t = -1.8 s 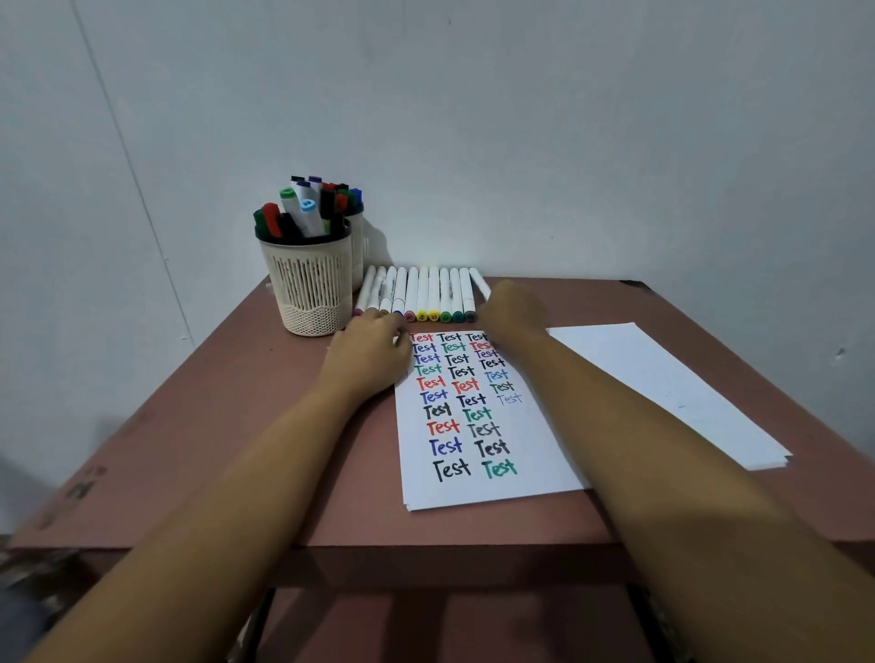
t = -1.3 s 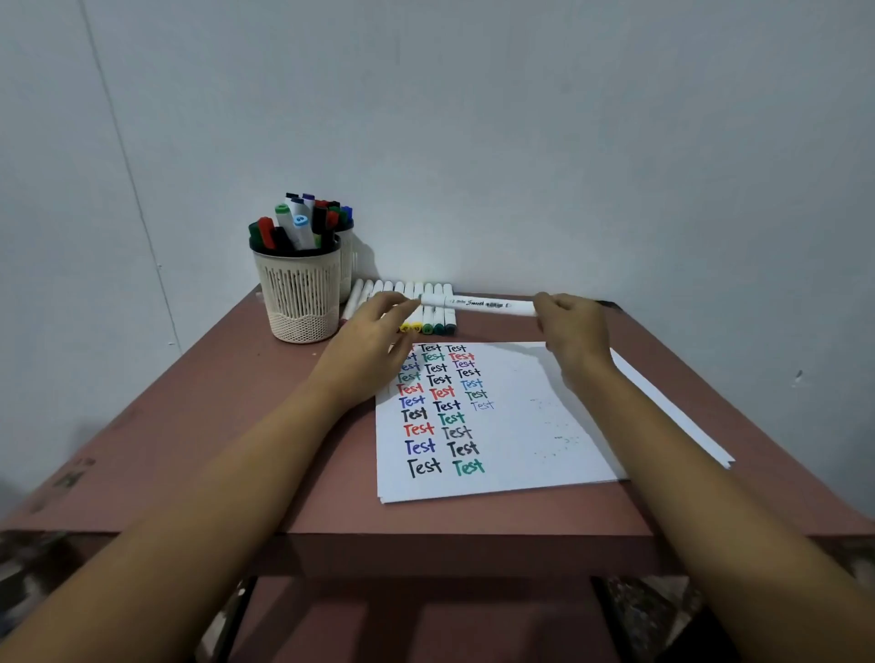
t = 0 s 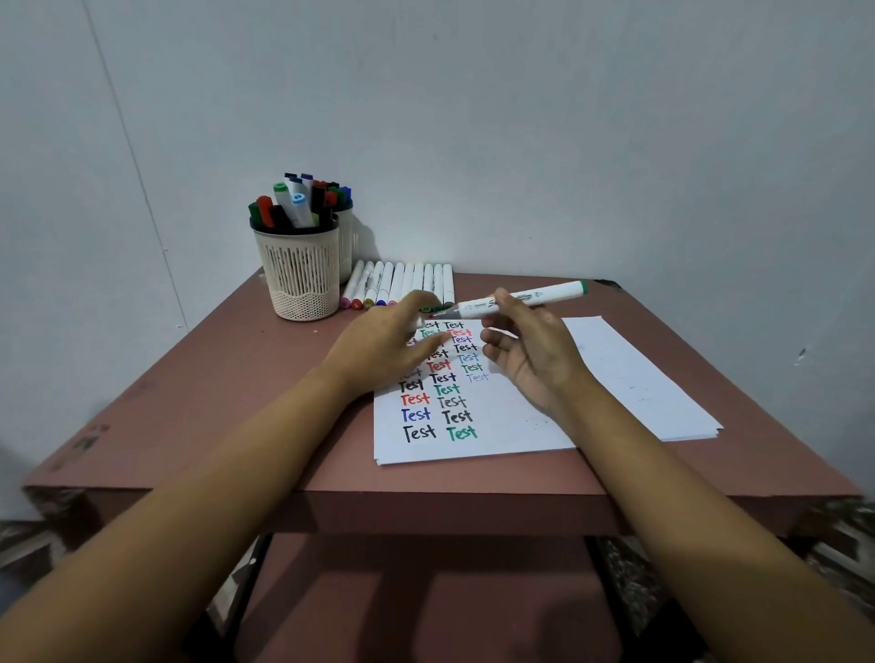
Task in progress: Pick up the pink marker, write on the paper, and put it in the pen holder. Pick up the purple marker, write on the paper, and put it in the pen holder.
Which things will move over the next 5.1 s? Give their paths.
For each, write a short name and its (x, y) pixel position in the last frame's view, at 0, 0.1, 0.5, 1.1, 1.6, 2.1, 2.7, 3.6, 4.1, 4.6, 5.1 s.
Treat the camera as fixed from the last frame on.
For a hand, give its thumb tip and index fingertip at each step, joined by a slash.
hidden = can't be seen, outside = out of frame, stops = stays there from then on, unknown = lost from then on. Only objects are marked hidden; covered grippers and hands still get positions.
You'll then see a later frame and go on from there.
white marker with green ends: (517, 299) (536, 304) (557, 311) (536, 315) (534, 316) (537, 314) (541, 314) (543, 310) (548, 310) (568, 307) (546, 312)
left hand: (449, 328)/(438, 301) (416, 312)/(409, 299) (382, 305)/(377, 308) (385, 311)/(382, 316) (385, 311)/(382, 318) (386, 312)/(384, 320) (387, 314)/(384, 321) (388, 313)/(387, 318) (392, 310)/(388, 316) (418, 304)/(440, 299) (453, 332)/(456, 328)
right hand: (492, 292)/(489, 304) (511, 294)/(512, 302) (482, 324)/(510, 333) (480, 351)/(493, 351) (481, 350)/(494, 354) (486, 350)/(500, 351) (490, 347)/(507, 349) (494, 342)/(507, 347) (501, 341)/(512, 343) (509, 311)/(512, 321) (489, 312)/(492, 318)

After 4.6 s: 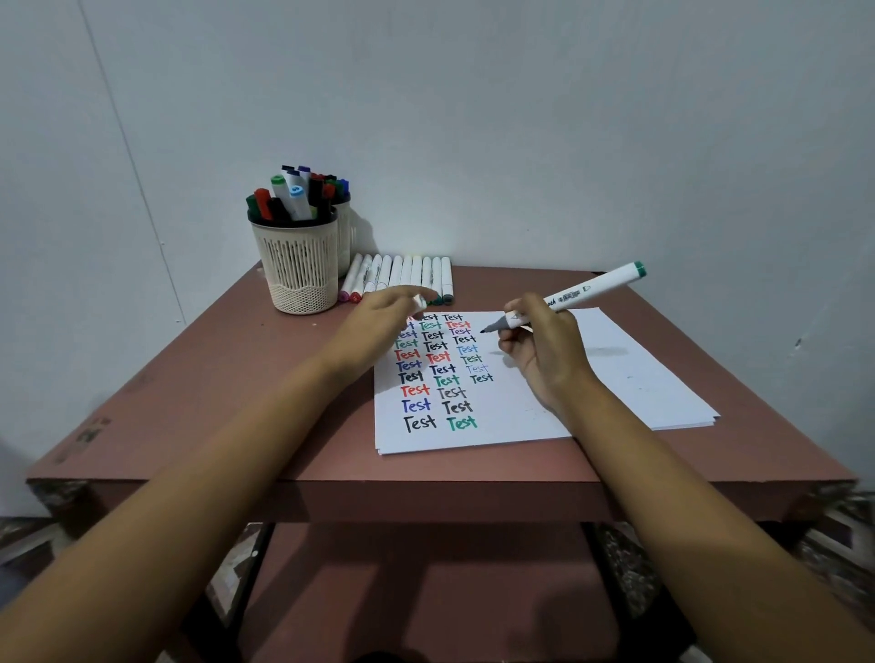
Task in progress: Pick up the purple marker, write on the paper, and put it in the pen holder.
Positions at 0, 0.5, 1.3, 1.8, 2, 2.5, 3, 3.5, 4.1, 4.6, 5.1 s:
white marker with green ends: (566, 298) (544, 302) (514, 302) (455, 277) (400, 272) (292, 117) (278, 155) (294, 196) stops
left hand: (417, 296)/(438, 291) (452, 323)/(455, 319) (459, 317)/(463, 324) (404, 266)/(403, 262) (377, 247)/(372, 240) (268, 61)/(259, 36) (274, 124)/(270, 95) (265, 166)/(292, 167) (396, 306)/(399, 300) (387, 316)/(390, 313) (390, 315)/(391, 309)
right hand: (508, 303)/(510, 312) (488, 304)/(491, 309) (468, 304)/(469, 313) (518, 271)/(511, 279) (490, 315)/(487, 311) (479, 333)/(473, 335) (480, 332)/(475, 333) (480, 332)/(473, 333) (476, 335)/(478, 331) (471, 289)/(476, 298) (456, 293)/(459, 292)

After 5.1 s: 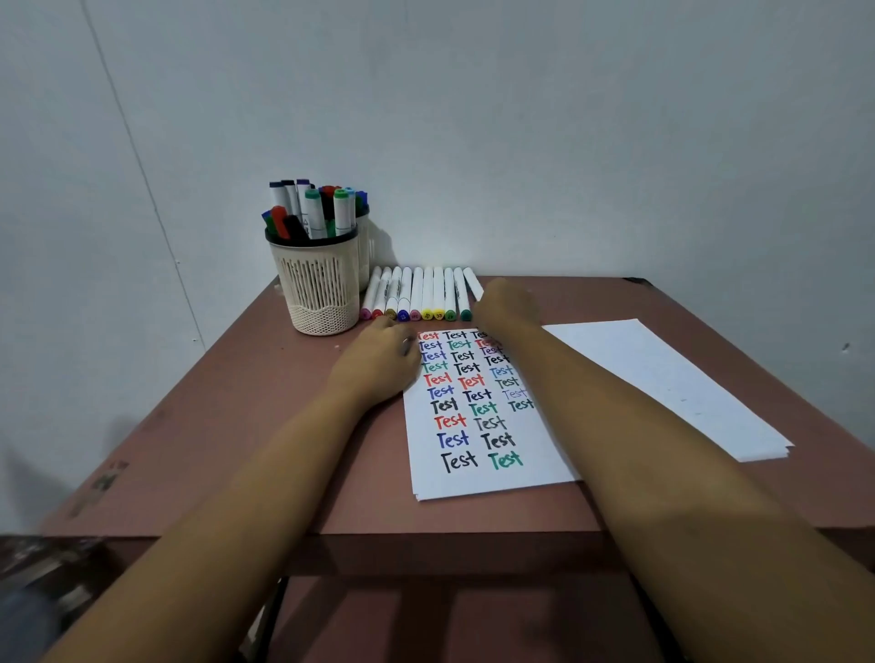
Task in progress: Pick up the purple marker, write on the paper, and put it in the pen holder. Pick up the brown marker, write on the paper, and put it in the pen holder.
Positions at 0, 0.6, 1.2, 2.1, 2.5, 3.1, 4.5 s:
white marker with gray ends: (476, 286) (516, 310) (508, 317) (510, 340) (519, 315) (585, 311) (570, 326)
left hand: (416, 335)/(416, 327) (441, 328)/(441, 293) (455, 335)/(451, 320) (460, 339)/(455, 328) (467, 334)/(452, 332) (436, 326)/(429, 310) (411, 330)/(411, 330)
right hand: (483, 307)/(485, 305) (576, 288)/(566, 312) (524, 298)/(521, 317) (508, 328)/(480, 328) (508, 320)/(490, 315) (541, 298)/(553, 310) (512, 365)/(525, 375)

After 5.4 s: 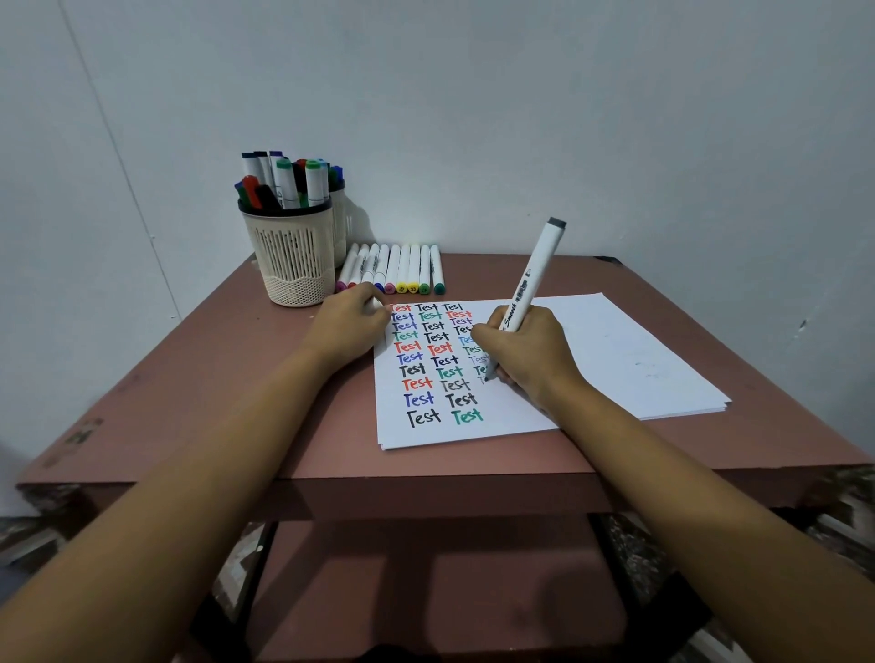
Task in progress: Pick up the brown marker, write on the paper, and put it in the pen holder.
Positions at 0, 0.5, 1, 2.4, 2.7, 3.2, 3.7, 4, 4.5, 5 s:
white marker with gray ends: (528, 290) (532, 287) (537, 284) (564, 286) (545, 287) (518, 292) (513, 291) (498, 283) (378, 252) (256, 60)
left hand: (385, 302)/(385, 303) (386, 301)/(384, 302) (384, 302)/(384, 303) (420, 291)/(440, 270) (439, 310)/(440, 294) (450, 309)/(456, 305) (454, 305)/(460, 304) (437, 293)/(440, 288) (355, 208)/(349, 200) outside
right hand: (479, 331)/(492, 340) (484, 323)/(496, 336) (492, 320)/(503, 332) (505, 290)/(499, 293) (488, 285)/(485, 290) (470, 287)/(477, 301) (467, 288)/(474, 304) (482, 271)/(482, 282) (474, 323)/(474, 324) (471, 325)/(471, 322)

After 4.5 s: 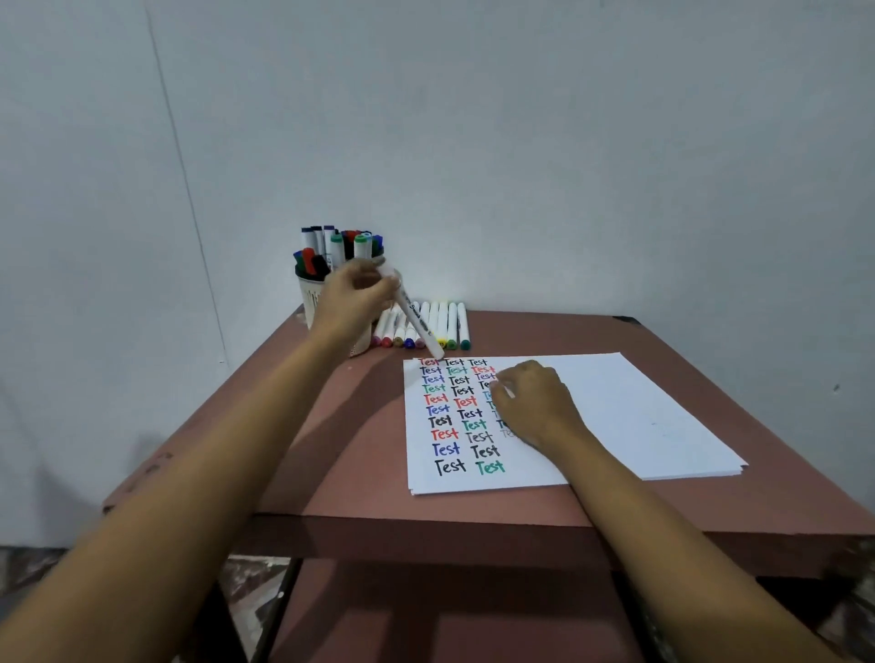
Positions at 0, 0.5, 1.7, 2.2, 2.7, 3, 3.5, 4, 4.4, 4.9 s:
white marker with gray ends: (413, 313) (325, 163) (335, 253) stops
white marker with dark teal ends: (463, 325) (463, 325) (463, 325) (463, 325) (469, 316) (489, 300) (491, 356) (503, 352) (503, 350) (576, 352)
left hand: (395, 277)/(390, 269) (310, 116)/(313, 109) (418, 350)/(422, 338) (422, 363)/(421, 353) (421, 363)/(421, 355) (422, 361)/(421, 342) (450, 368)/(452, 339) (463, 371)/(462, 351) (470, 367)/(463, 343) (398, 339)/(399, 338)
right hand: (497, 378)/(497, 379) (495, 380)/(494, 376) (490, 384)/(497, 377) (478, 330)/(485, 345) (485, 327)/(485, 329) (524, 312)/(518, 324) (528, 349)/(532, 358) (493, 352)/(490, 360) (498, 345)/(494, 351) (520, 354)/(521, 364)

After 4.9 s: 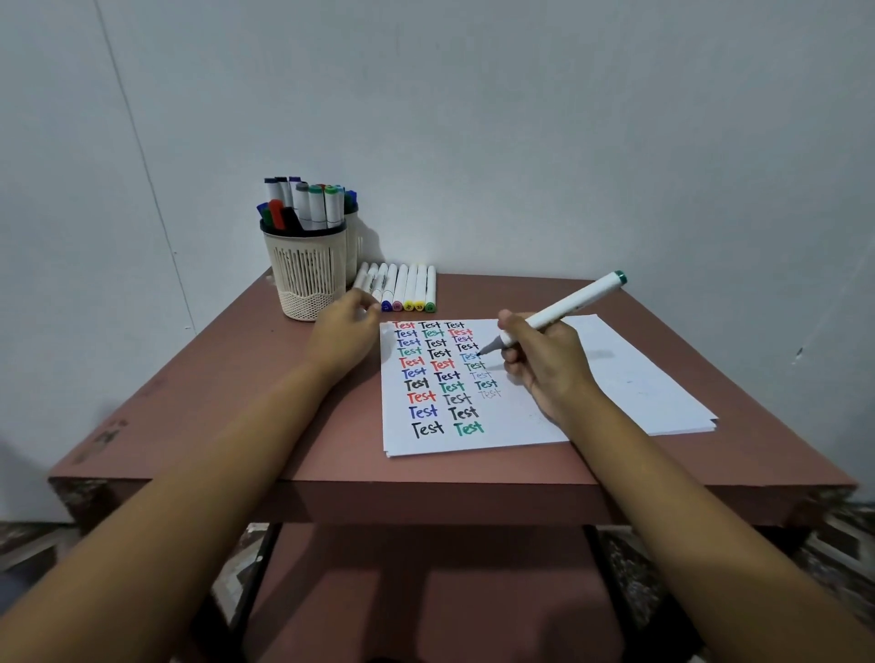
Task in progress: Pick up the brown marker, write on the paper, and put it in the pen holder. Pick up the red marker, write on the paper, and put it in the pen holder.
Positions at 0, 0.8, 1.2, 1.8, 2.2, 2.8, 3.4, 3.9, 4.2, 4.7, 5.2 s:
white marker with dark teal ends: (558, 310) (548, 324) (544, 321) (560, 320) (544, 317) (550, 317) (554, 319) (554, 316) (557, 315) (574, 295) (515, 291)
left hand: (374, 300)/(374, 300) (379, 306)/(379, 307) (380, 308)/(382, 312) (381, 309)/(384, 313) (382, 311)/(384, 314) (381, 311)/(385, 314) (382, 310)/(384, 313) (381, 311)/(385, 314) (381, 307)/(382, 307) (395, 306)/(410, 293) (425, 323)/(434, 286)
right hand: (501, 314)/(502, 324) (488, 366)/(502, 369) (486, 367)/(499, 370) (492, 350)/(513, 359) (489, 365)/(505, 370) (497, 360)/(509, 366) (502, 359)/(514, 365) (502, 357)/(515, 365) (506, 355)/(519, 362) (504, 293)/(518, 324) (464, 297)/(462, 303)

